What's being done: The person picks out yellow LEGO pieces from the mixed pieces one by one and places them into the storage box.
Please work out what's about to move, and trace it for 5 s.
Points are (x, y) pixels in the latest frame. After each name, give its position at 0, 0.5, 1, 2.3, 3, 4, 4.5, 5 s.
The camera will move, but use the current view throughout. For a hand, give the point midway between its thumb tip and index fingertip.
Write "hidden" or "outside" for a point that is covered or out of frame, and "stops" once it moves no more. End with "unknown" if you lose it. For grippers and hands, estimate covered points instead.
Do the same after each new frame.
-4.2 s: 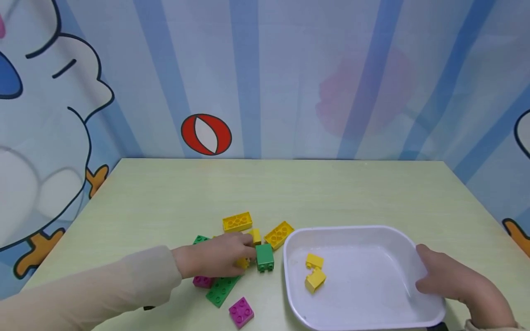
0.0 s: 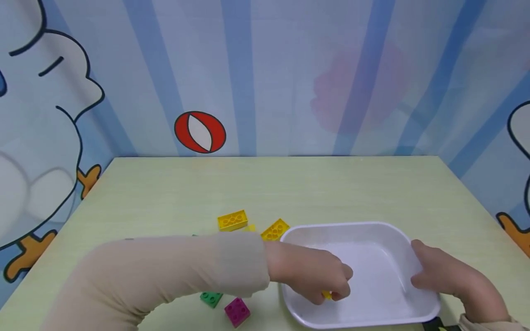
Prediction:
small yellow LEGO brick: (327, 294) (326, 305) (323, 314) (324, 312) stops
left hand: (318, 284) (317, 296) (316, 306) (320, 304) (305, 274) (275, 239) (258, 232) (257, 238)

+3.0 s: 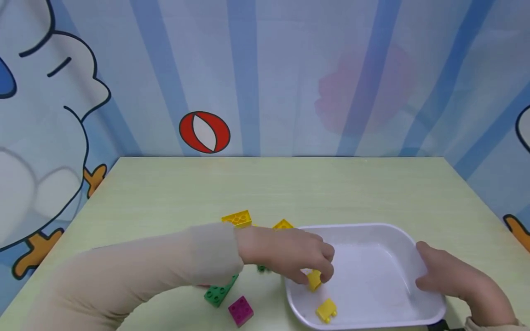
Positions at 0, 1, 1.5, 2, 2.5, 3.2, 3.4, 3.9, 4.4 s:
left hand: (310, 274) (279, 239) (262, 232) (261, 239) (261, 236) (260, 238) (260, 238) (262, 235) (261, 232)

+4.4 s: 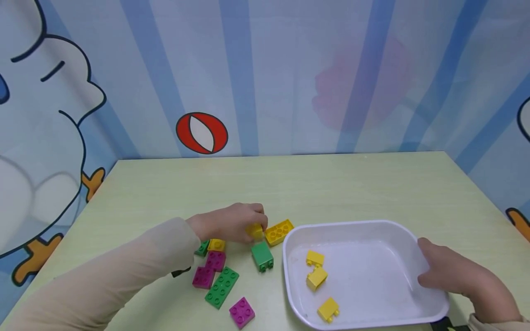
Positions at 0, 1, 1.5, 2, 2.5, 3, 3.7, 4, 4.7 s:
chunky yellow LEGO brick: (255, 232) (264, 223) (281, 223) (295, 223) (317, 228) (340, 238) (357, 252) (367, 257) (367, 267)
left hand: (261, 232) (268, 225) (283, 223) (295, 222) (313, 228) (332, 238) (348, 249) (357, 253) (357, 259)

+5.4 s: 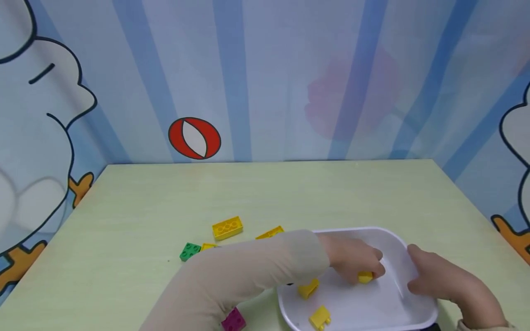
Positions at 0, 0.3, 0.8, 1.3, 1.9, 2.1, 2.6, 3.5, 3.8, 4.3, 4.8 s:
left hand: (354, 270) (354, 270) (354, 270) (356, 262) (339, 251) (331, 247) (299, 239) (235, 244) (226, 247) stops

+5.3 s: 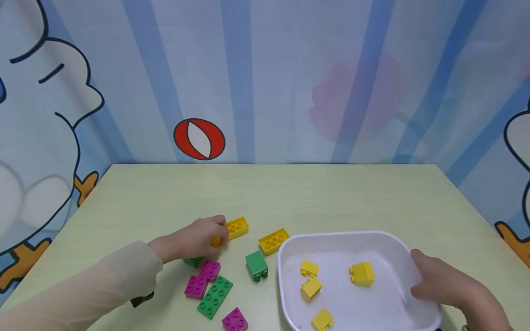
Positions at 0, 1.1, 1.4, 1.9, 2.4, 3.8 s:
small golden-yellow LEGO brick: (217, 241) (221, 237) (227, 236) (235, 235) (245, 237) (286, 241)
left hand: (227, 246) (230, 239) (234, 239) (241, 239) (251, 241) (286, 245)

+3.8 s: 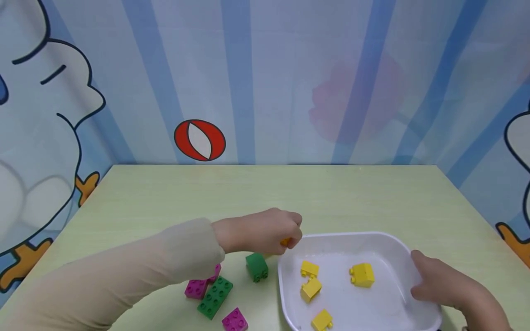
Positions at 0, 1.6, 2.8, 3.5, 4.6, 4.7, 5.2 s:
small golden-yellow LEGO brick: (286, 242) (356, 259) (334, 266) (337, 263) stops
left hand: (286, 246) (345, 255) (340, 257) (337, 256) (309, 233) (303, 230) (274, 223)

